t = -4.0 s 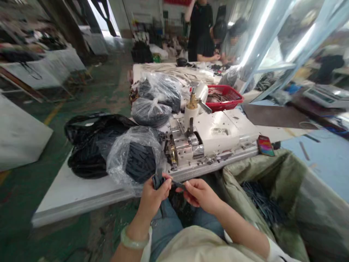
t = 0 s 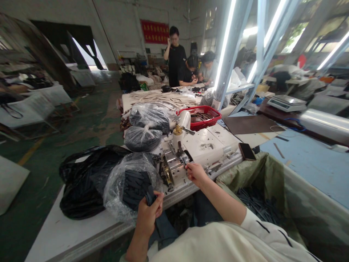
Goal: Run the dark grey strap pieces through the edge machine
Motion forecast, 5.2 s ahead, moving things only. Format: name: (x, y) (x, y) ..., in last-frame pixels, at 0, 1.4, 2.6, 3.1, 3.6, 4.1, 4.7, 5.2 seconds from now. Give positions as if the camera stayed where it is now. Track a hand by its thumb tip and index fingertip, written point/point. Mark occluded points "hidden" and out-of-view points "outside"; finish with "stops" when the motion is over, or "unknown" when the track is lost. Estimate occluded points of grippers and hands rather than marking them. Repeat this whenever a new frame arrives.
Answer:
bunch of dark grey strap pieces: (151, 199) hidden (152, 195) (146, 200) (148, 200) (170, 206) (161, 208) (157, 195)
dark grey strap piece: hidden (192, 173) (181, 178) (182, 166) hidden hidden hidden hidden
right hand: (185, 162)/(187, 168) (194, 165)/(194, 173) (180, 177)/(181, 186) (183, 166)/(184, 173) (247, 170)/(242, 171) (181, 189)/(179, 191) (192, 175)/(191, 175) (196, 178)/(190, 169)

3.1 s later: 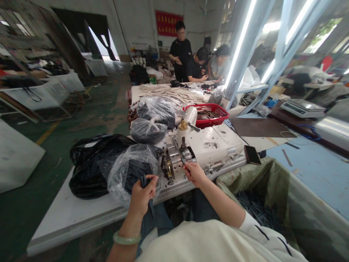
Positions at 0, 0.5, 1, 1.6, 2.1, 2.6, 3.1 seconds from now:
bunch of dark grey strap pieces: (147, 189) (149, 190) (168, 198) (160, 199) (157, 186) (159, 189) (158, 185)
left hand: (158, 177)/(156, 179) (158, 176)/(159, 178) (167, 173)/(181, 173) (172, 178)/(173, 184) (171, 178)/(169, 184) (173, 180)/(170, 186) (171, 178)/(171, 177)
right hand: (184, 162)/(185, 168) (250, 172)/(245, 173) (181, 183)/(178, 185) (194, 171)/(192, 171) (197, 174)/(192, 165) (191, 178)/(187, 177) (196, 183)/(191, 180)

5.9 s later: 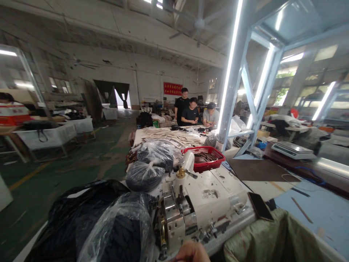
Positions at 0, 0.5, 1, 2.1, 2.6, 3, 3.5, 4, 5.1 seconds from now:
bunch of dark grey strap pieces: hidden outside outside (150, 258) (149, 255) (151, 248) (140, 257) outside outside
dark grey strap piece: hidden (188, 229) (179, 242) (176, 254) (178, 254) (181, 239) (185, 217) hidden hidden
right hand: outside (196, 217)/(199, 227) (192, 230)/(194, 236) (188, 261)/(184, 252) (199, 248)/(185, 244) (180, 238)/(183, 254) (186, 216)/(188, 226) (267, 244)/(252, 238) (184, 241)/(179, 235)

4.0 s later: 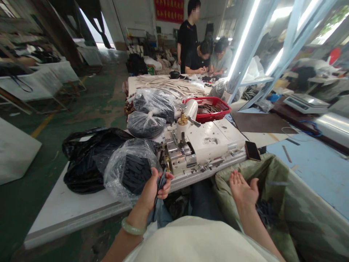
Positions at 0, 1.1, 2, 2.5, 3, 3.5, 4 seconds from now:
bunch of dark grey strap pieces: (160, 186) (160, 198) (156, 196) (172, 200) (159, 210) (162, 213) (158, 214)
dark grey strap piece: hidden (181, 172) (218, 161) hidden hidden hidden hidden
left hand: (157, 167)/(172, 179) (175, 181)/(174, 189) (163, 175)/(171, 186) (171, 170)/(185, 190) (173, 181)/(178, 193) (181, 187)/(182, 195) (175, 186)/(180, 192)
right hand: (251, 175)/(239, 171) (183, 173)/(179, 169) (221, 157)/(219, 162) (190, 184)/(187, 179) (193, 165)/(192, 167) (187, 175)/(180, 171) (185, 173)/(180, 172)

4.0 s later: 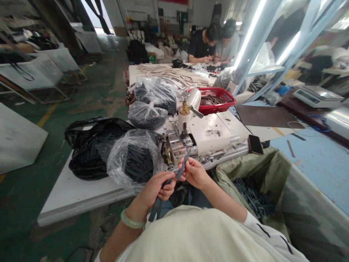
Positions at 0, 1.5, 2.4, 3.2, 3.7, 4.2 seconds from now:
bunch of dark grey strap pieces: (159, 200) (164, 195) (162, 183) (165, 178) (160, 175) (163, 176)
dark grey strap piece: (183, 167) (184, 165) (260, 165) hidden hidden hidden
left hand: (176, 175)/(181, 182) (184, 174)/(183, 179) (160, 159)/(175, 171) (173, 170)/(177, 172) (167, 169)/(166, 176) (174, 171)/(172, 177)
right hand: (186, 163)/(181, 163) (181, 155)/(179, 158) (259, 165)/(248, 162) (168, 178)/(170, 196) (182, 168)/(173, 165) (189, 167)/(188, 167)

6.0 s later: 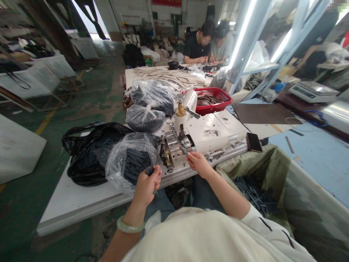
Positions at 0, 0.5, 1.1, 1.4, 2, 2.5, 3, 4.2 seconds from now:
bunch of dark grey strap pieces: (151, 173) (151, 177) (176, 179) (164, 180) (164, 179) (162, 186) hidden hidden
dark grey strap piece: (185, 151) (203, 147) hidden hidden hidden hidden hidden hidden
dark grey strap piece: hidden hidden hidden (176, 173) (183, 152) (206, 147) hidden hidden
dark grey strap piece: hidden hidden hidden hidden hidden hidden (178, 185) (179, 173)
left hand: (162, 165)/(160, 174) (154, 164)/(159, 174) (170, 162)/(186, 179) (175, 178)/(176, 184) (172, 175)/(174, 184) (169, 173)/(174, 183) (174, 165)/(186, 184) (171, 176)/(172, 172)
right hand: (185, 152)/(188, 160) (203, 146)/(201, 152) (185, 171)/(180, 170) (181, 165)/(176, 166) (182, 151)/(184, 158) (209, 144)/(208, 150) (180, 181)/(180, 175) (191, 172)/(188, 167)

